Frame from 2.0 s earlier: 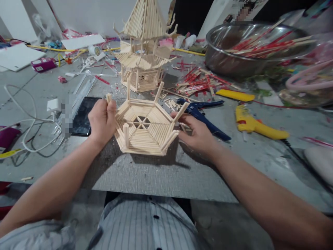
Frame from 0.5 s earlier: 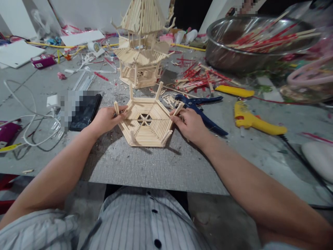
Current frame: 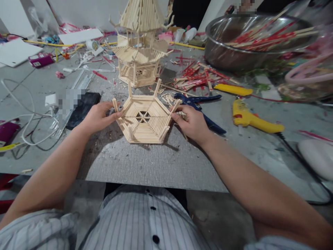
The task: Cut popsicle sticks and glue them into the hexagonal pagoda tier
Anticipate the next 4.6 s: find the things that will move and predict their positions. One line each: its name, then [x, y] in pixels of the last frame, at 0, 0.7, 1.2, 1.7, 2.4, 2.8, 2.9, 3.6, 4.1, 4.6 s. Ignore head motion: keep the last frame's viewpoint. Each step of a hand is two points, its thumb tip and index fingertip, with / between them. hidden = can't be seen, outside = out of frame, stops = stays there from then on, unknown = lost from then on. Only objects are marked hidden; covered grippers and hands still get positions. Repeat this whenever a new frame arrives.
left hand: [122, 115]/[122, 109] [120, 127]/[123, 121] [132, 134]/[119, 138] [123, 123]/[123, 120] [107, 103]/[107, 110] [109, 105]/[109, 105] [110, 104]/[109, 106] [111, 103]/[111, 101] [132, 138]/[129, 133] unknown
right hand: [171, 115]/[169, 112] [164, 137]/[164, 129] [160, 137]/[164, 138] [166, 137]/[163, 131] [174, 127]/[169, 127] [172, 126]/[168, 126] [172, 126]/[169, 126] [166, 136]/[165, 131] [160, 139]/[163, 140] [168, 133]/[168, 135]

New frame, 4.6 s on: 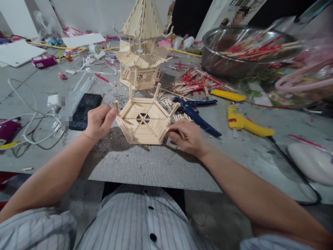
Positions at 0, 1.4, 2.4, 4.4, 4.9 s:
wooden stick pagoda model: [141, 48] [141, 48] [141, 48] [138, 45] [141, 38]
right hand: [167, 134]/[168, 137] [173, 119]/[174, 114] [172, 121]/[171, 113] [153, 73]/[155, 77] unknown

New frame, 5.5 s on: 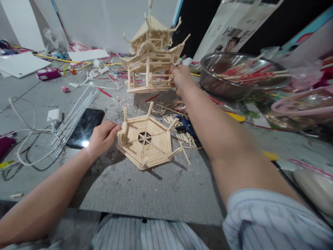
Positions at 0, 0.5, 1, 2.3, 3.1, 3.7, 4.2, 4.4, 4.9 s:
wooden stick pagoda model: [151, 55] [157, 54] [166, 58] [165, 60] [165, 60] [163, 60] [159, 63] [154, 64] [156, 65]
left hand: [119, 128]/[119, 134] [119, 128]/[119, 135] [120, 129]/[120, 135] [120, 130]/[119, 136] [121, 131]/[120, 136] [121, 131]/[120, 137] [120, 132]/[122, 134] [115, 126]/[120, 122] [141, 93]/[139, 85]
right hand: [170, 65]/[166, 73] [176, 68]/[169, 74] [180, 76]/[177, 82] [178, 76]/[176, 83] [180, 78]/[179, 84] [180, 79]/[179, 86] [177, 76]/[175, 86] [174, 78]/[173, 87] [169, 78]/[171, 88]

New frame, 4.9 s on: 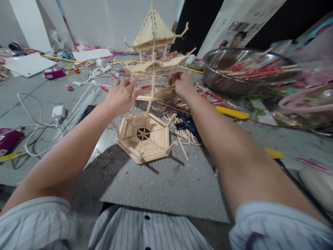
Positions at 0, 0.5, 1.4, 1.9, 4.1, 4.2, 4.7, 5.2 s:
wooden stick pagoda model: [152, 61] [154, 62] [153, 61] [155, 62] [152, 62] [151, 64] [150, 69] [150, 69]
left hand: [139, 90]/[138, 81] [148, 91]/[142, 82] [115, 89]/[122, 92] [117, 109]/[123, 111] [130, 129]/[131, 123] [129, 129]/[130, 122] [128, 131]/[133, 126] [128, 130]/[132, 126]

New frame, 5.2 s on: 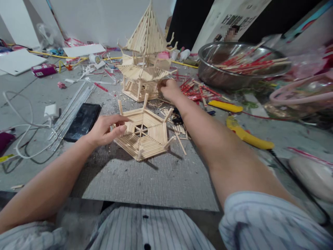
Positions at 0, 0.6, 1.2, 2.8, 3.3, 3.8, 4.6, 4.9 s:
hexagonal wooden stick tier with posts: [141, 133] [141, 134] [142, 133] [142, 127] [142, 128] stops
blue cutting pliers: [177, 117] [177, 117] [177, 117] [177, 117] [177, 117] [198, 123] [193, 121] [189, 122]
left hand: [125, 127]/[129, 123] [126, 126]/[128, 115] [123, 123]/[127, 118] unknown

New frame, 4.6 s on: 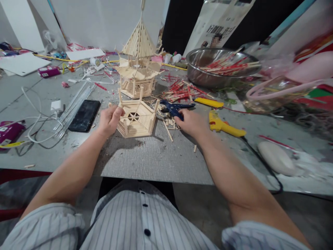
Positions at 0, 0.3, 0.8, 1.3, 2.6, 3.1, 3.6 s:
blue cutting pliers: [174, 110] [172, 111] [172, 111] [173, 107] [217, 81] [258, 85] [211, 108]
left hand: [119, 109]/[123, 117] [131, 119]/[129, 123] [135, 127]/[128, 126] [135, 130]/[128, 130] [144, 139]/[152, 135] [156, 151]/[164, 133] [162, 149]/[161, 140]
right hand: [176, 117]/[178, 114] [174, 119]/[176, 116] [172, 119]/[177, 116] [176, 116]/[179, 114] [191, 102]/[191, 101] [224, 105]/[197, 108] [202, 132]/[187, 129]

